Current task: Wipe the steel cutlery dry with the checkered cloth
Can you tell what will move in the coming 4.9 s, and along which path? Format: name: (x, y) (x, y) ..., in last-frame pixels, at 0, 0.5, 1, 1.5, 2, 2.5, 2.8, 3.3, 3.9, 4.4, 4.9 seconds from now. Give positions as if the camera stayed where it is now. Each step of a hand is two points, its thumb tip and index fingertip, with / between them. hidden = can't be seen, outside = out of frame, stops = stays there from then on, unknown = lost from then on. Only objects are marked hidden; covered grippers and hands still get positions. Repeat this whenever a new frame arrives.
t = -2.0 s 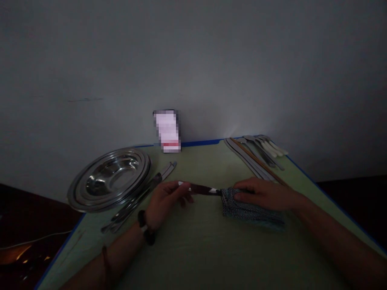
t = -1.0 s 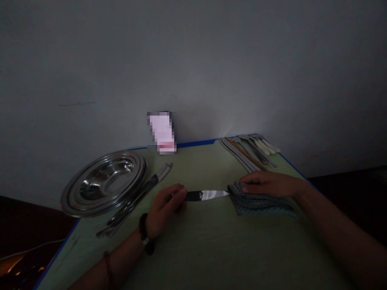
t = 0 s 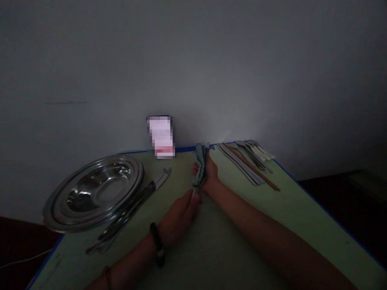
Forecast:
steel table knife: (196, 187) (197, 182) (195, 185) (189, 185) (188, 181) (190, 183) (190, 182) (183, 179) (188, 177) (182, 184) (194, 177)
checkered cloth: (200, 164) (195, 165) (191, 166) (186, 168) (185, 164) (187, 163) (188, 164) (183, 161) (193, 157) (182, 165) (196, 157)
left hand: (200, 193)/(202, 204) (199, 197)/(197, 213) (197, 199)/(194, 215) (194, 194)/(191, 210) (193, 191)/(189, 209) (195, 194)/(191, 214) (195, 192)/(190, 214) (187, 183)/(190, 193) (190, 183)/(188, 199) (191, 187)/(189, 201) (193, 196)/(189, 215)

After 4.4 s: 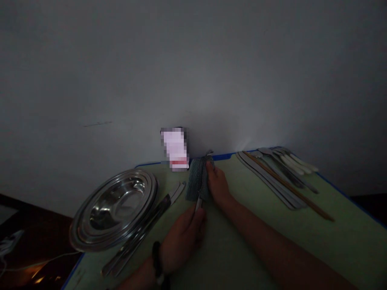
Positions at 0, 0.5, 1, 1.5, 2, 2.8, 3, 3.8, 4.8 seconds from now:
steel table knife: (199, 202) (211, 194) (212, 195) (211, 195) (210, 194) (213, 193) (210, 193) (213, 193) (213, 195)
checkered cloth: (198, 178) (213, 169) (213, 169) (214, 168) (214, 168) (213, 167) (210, 169) stops
left hand: (208, 209)/(206, 224) (211, 220)/(207, 244) (215, 223)/(213, 245) (209, 222)/(206, 245) (207, 224)/(204, 251) (216, 230)/(207, 255) (211, 221)/(206, 250) (215, 222)/(215, 244) (218, 232)/(211, 259)
right hand: (207, 160)/(204, 174) (222, 155)/(214, 162) (216, 155)/(212, 160) (221, 158)/(215, 157) (222, 157)/(215, 158) (220, 154)/(213, 159) (216, 156)/(211, 165) (220, 156)/(213, 160) (217, 156)/(212, 160)

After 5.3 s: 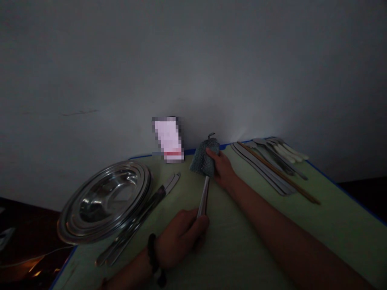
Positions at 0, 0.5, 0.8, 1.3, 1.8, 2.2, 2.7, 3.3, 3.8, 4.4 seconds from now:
steel table knife: (207, 182) (209, 183) (206, 181) (208, 182) (212, 182) (213, 183) (217, 185) (211, 181) (199, 194) (199, 177)
checkered cloth: (205, 158) (208, 158) (205, 157) (208, 158) (212, 157) (214, 157) (222, 154) (216, 154) (202, 167) (195, 176)
left hand: (209, 215)/(202, 241) (209, 216)/(203, 240) (209, 215)/(203, 240) (209, 215)/(202, 242) (210, 217)/(201, 244) (211, 223)/(200, 252) (214, 229)/(200, 258) (207, 213)/(203, 241) (201, 206)/(195, 225) (195, 198)/(193, 216)
right hand: (206, 149)/(207, 148) (216, 150)/(210, 148) (206, 149)/(205, 149) (212, 150)/(207, 147) (220, 146)/(212, 144) (221, 145)/(212, 145) (228, 143)/(222, 142) (223, 144)/(214, 141) (203, 156)/(201, 163) (202, 167)/(196, 169)

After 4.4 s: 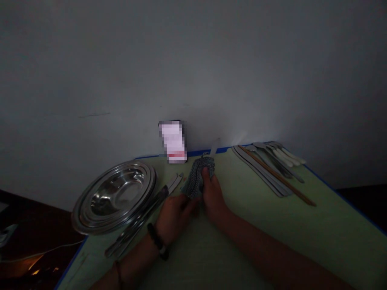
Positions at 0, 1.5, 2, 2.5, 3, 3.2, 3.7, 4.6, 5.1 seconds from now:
steel table knife: (201, 177) (197, 173) (197, 174) (196, 174) (196, 175) (196, 175) (196, 174) (200, 183) (211, 194)
checkered cloth: (198, 176) (194, 175) (192, 176) (193, 176) (193, 176) (193, 176) (193, 177) (198, 178) (214, 165)
left hand: (197, 196)/(196, 214) (197, 194)/(195, 218) (194, 194)/(194, 218) (198, 195)/(194, 222) (199, 197)/(194, 224) (200, 198)/(194, 224) (202, 201)/(193, 226) (208, 216)/(197, 234) (212, 247)/(189, 257)
right hand: (205, 167)/(199, 170) (196, 167)/(192, 171) (197, 171)/(193, 172) (195, 170)/(192, 173) (196, 167)/(191, 173) (196, 167)/(191, 174) (196, 167)/(190, 175) (200, 164)/(194, 171) (219, 155)/(212, 156)

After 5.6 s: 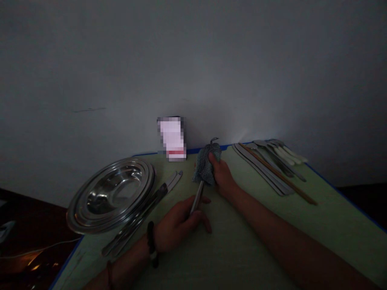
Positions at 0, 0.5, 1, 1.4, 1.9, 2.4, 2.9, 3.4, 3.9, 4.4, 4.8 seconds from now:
steel table knife: (201, 187) (207, 184) (206, 179) (201, 183) (198, 188) stops
checkered cloth: (213, 161) (212, 160) (216, 159) (208, 163) (203, 167) stops
left hand: (206, 211)/(212, 205) (205, 210)/(212, 209) (200, 197)/(207, 196) (201, 199)/(205, 197) (200, 198)/(203, 202) (198, 194)/(202, 197) (200, 198)/(201, 200) (201, 199)/(202, 203) stops

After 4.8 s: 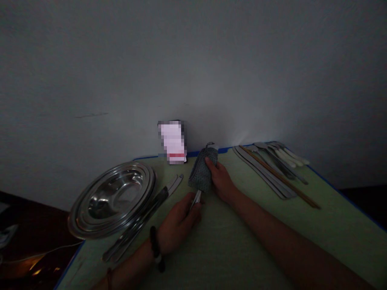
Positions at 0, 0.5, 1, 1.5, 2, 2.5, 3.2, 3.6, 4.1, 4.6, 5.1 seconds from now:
steel table knife: (200, 190) (199, 190) (200, 190) (200, 190) (200, 190) (200, 189) (200, 190) (198, 189) (208, 184) (198, 181) (208, 184)
checkered cloth: (203, 168) (202, 169) (202, 168) (202, 168) (202, 168) (202, 168) (203, 168) (202, 168) (217, 161) (198, 172) (216, 161)
left hand: (203, 203)/(203, 209) (202, 204)/(203, 208) (201, 204)/(203, 208) (201, 204)/(203, 209) (202, 205)/(202, 209) (202, 204)/(203, 208) (202, 205)/(203, 208) (200, 198)/(197, 211) (203, 201)/(200, 214) (199, 196)/(196, 209) (201, 198)/(198, 213)
right hand: (206, 158)/(201, 162) (207, 158)/(200, 162) (209, 156)/(201, 161) (208, 156)/(200, 161) (209, 156)/(200, 161) (208, 156)/(200, 162) (208, 156)/(201, 162) (210, 156)/(202, 160) (227, 150)/(218, 157) (203, 161)/(202, 177) (228, 148)/(218, 154)

